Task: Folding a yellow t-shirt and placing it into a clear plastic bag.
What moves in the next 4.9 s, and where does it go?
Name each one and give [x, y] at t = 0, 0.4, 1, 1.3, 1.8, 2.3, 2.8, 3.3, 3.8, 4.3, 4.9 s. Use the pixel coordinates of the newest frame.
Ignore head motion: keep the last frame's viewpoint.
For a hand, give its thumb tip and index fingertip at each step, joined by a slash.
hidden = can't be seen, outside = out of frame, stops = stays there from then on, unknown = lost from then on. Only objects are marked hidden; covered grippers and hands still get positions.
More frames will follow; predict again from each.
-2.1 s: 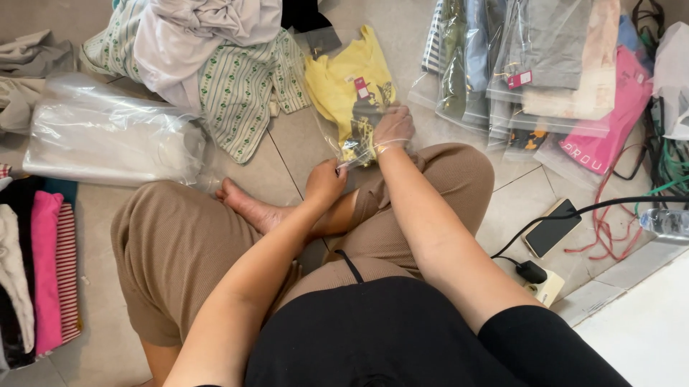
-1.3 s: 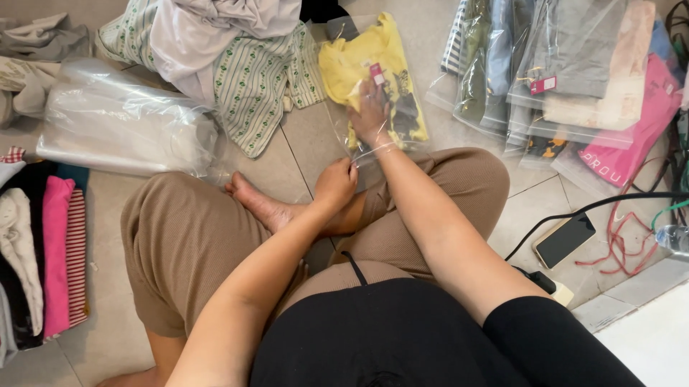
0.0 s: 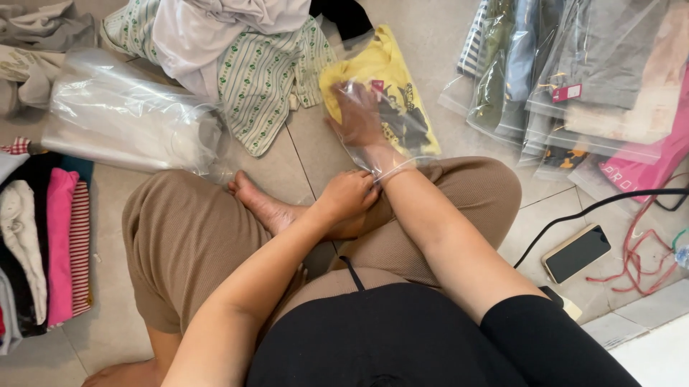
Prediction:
yellow printed t-shirt: [382, 92] [382, 90] [376, 92] [382, 93] [381, 94] [380, 89] [378, 88] [351, 106] [406, 70] [383, 63] [375, 73]
clear plastic zip bag: [377, 101] [374, 98] [373, 102] [378, 103] [381, 103] [379, 98] [378, 96] [354, 115] [404, 86] [383, 68] [375, 75]
left hand: [379, 189]/[368, 188] [383, 188]/[376, 187] [377, 187]/[370, 185] [351, 159]/[352, 159] [301, 120]/[309, 124] [302, 124]/[309, 124] [305, 121]/[310, 122] [294, 108]/[304, 108] [351, 22]/[367, 24] [298, 127]/[289, 127] [346, 144]/[330, 131]
right hand: [328, 118]/[332, 87] [360, 90]/[360, 77] [332, 112]/[335, 75] [329, 108]/[335, 73] [331, 97]/[340, 94] [344, 84]/[343, 76] [336, 108]/[336, 73] [307, 153]/[300, 119] [370, 104]/[399, 72] [356, 127]/[379, 95] [351, 139]/[356, 113]

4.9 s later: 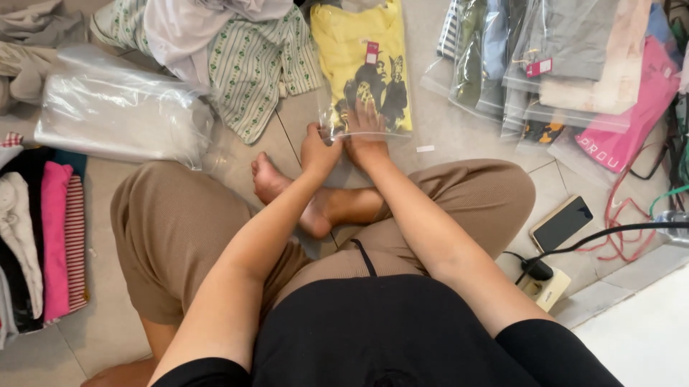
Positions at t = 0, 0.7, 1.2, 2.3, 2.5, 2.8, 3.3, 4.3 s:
yellow printed t-shirt: [362, 68] [350, 77] [354, 67] [359, 75] [352, 74] [355, 76] [350, 76] [364, 80]
clear plastic zip bag: [362, 70] [355, 82] [357, 75] [362, 80] [357, 80] [360, 81] [355, 83] [364, 86]
left hand: [338, 138]/[322, 126] [327, 157]/[322, 151] [331, 155]/[328, 152] [333, 159]/[333, 151] [336, 160]/[329, 157] [336, 161]/[330, 158] [335, 166]/[331, 161] [347, 143]/[344, 118]
right hand: [343, 133]/[347, 108] [313, 144]/[311, 105] [353, 108]/[378, 83] [323, 122]/[324, 90] [321, 131]/[311, 106] [324, 122]/[332, 88] [322, 129]/[325, 94] [379, 126]/[382, 123]

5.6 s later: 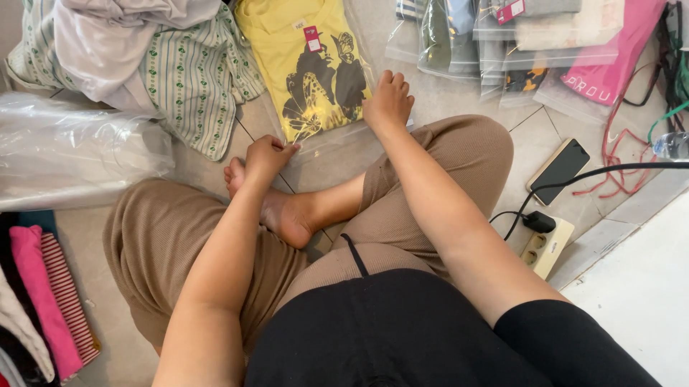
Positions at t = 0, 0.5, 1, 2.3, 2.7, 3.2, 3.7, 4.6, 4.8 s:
left hand: [294, 150]/[281, 151] [299, 158]/[291, 161] [296, 158]/[291, 161] [297, 153]/[295, 152] [305, 151]/[301, 151] [309, 146]/[306, 149] stops
right hand: [365, 104]/[378, 91] [324, 190]/[318, 159] [320, 183]/[314, 151] [303, 158]/[314, 165] [311, 140]/[314, 150] [309, 141]/[313, 146] stops

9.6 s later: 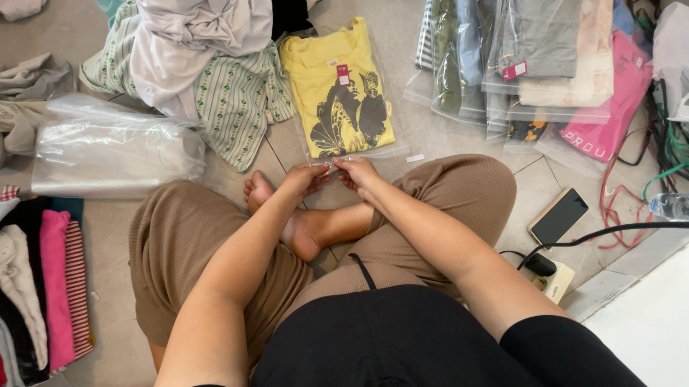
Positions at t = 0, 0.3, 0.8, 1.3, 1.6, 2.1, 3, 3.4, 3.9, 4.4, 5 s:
left hand: [328, 165]/[323, 168] [327, 165]/[323, 166] [327, 166]/[323, 167] [327, 166]/[322, 168] [326, 166]/[320, 167] [315, 167]/[310, 167] [315, 166]/[312, 166] [313, 158]/[313, 162] [320, 162]/[319, 163] [321, 162]/[316, 159] [315, 160]/[311, 159]
right hand: [334, 159]/[337, 164] [334, 158]/[337, 163] [334, 157]/[337, 163] [337, 155]/[342, 160] [340, 151]/[345, 158] [343, 148]/[345, 156] [354, 143]/[352, 149] [352, 143]/[351, 149] [331, 153]/[334, 158] stops

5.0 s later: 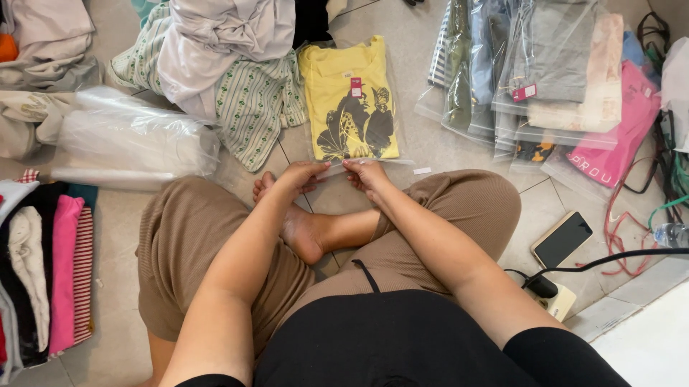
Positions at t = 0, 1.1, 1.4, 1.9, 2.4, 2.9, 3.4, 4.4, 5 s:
left hand: [328, 169]/[324, 168] [324, 170]/[321, 170] [322, 171]/[319, 172] [326, 172]/[321, 173] [323, 170]/[320, 173] [322, 170]/[318, 174] [328, 159]/[328, 169] [341, 172]/[344, 176] [338, 171]/[336, 173]
right hand: [342, 161]/[346, 166] [362, 155]/[364, 160] [363, 158]/[365, 162] [362, 159]/[362, 165] [370, 151]/[366, 162] [374, 154]/[370, 160] [355, 162]/[357, 167] [345, 171]/[349, 178] [354, 160]/[355, 170]

